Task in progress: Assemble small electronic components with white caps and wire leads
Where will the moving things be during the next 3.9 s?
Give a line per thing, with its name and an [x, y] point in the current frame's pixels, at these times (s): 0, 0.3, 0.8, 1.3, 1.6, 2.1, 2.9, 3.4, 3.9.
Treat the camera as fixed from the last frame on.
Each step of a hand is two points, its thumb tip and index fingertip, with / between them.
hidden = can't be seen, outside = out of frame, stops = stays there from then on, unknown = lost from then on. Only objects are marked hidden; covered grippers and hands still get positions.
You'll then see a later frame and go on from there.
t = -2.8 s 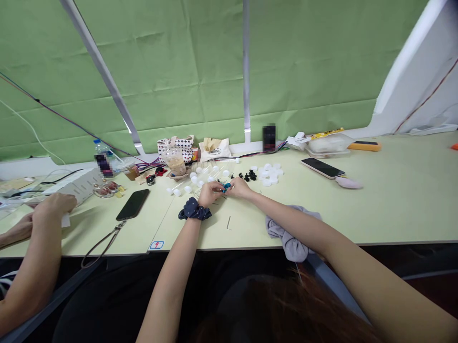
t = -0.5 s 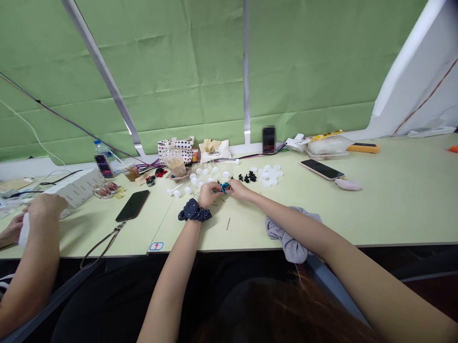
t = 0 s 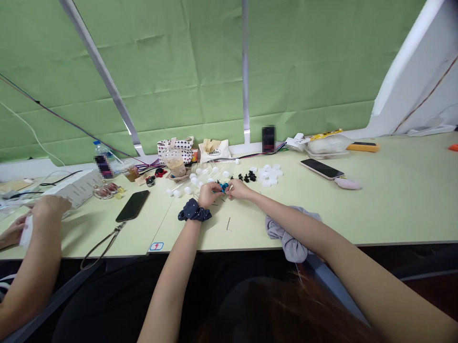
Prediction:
right hand: [226, 195]/[227, 193] [227, 191]/[226, 191] [225, 191]/[225, 193] [225, 191]/[225, 193] [224, 191]/[225, 193] [224, 192]/[227, 193] [225, 192]/[228, 194] [235, 186]/[234, 186] [223, 190]/[227, 193]

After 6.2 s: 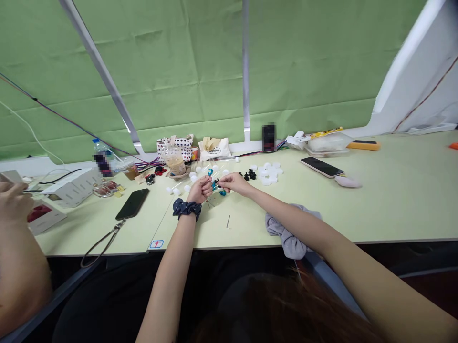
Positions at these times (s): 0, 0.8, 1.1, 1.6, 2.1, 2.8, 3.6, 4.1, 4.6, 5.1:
left hand: [210, 177]/[210, 181] [214, 178]/[215, 182] [217, 179]/[216, 183] [216, 180]/[217, 183] [219, 182]/[219, 185] [221, 184]/[220, 188] [222, 184]/[220, 186] [221, 183]/[218, 185] [221, 184]/[218, 186] [203, 180]/[202, 182]
right hand: [218, 185]/[219, 185] [221, 178]/[224, 181] [221, 180]/[223, 184] [223, 182]/[222, 185] [222, 185]/[223, 186] [223, 189]/[228, 187] [221, 189]/[227, 187] [219, 187]/[223, 189] [219, 190]/[227, 187] [229, 190]/[231, 190]

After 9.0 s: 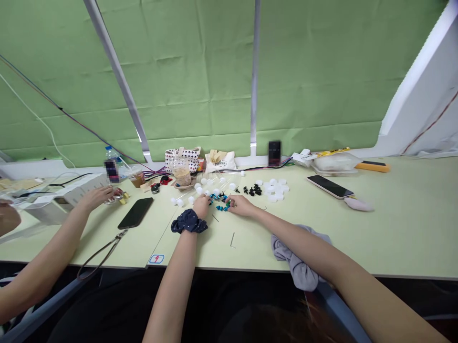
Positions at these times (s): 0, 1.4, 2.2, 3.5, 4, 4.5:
left hand: [210, 201]/[212, 201] [224, 204]/[226, 198] [225, 204]/[228, 197] [225, 206]/[229, 200] [225, 204]/[229, 197] [228, 207]/[230, 200]

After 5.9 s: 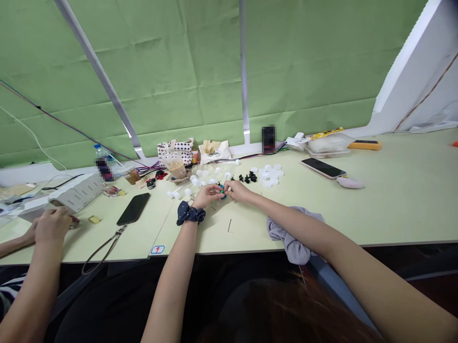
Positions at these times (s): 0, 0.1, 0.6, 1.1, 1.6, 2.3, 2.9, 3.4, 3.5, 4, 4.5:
left hand: [225, 196]/[223, 190] [224, 195]/[222, 190] [223, 194]/[222, 190] [224, 194]/[222, 190] [214, 186]/[213, 184] [198, 184]/[202, 186] [196, 188]/[198, 188] stops
right hand: [226, 194]/[226, 193] [226, 193]/[225, 192] [226, 193]/[228, 194] [225, 194]/[229, 192] [234, 190]/[234, 191] [224, 187]/[224, 186] [212, 189]/[213, 186] [214, 190]/[213, 187] [214, 188]/[213, 186] [215, 190]/[214, 187] [218, 181]/[217, 178]

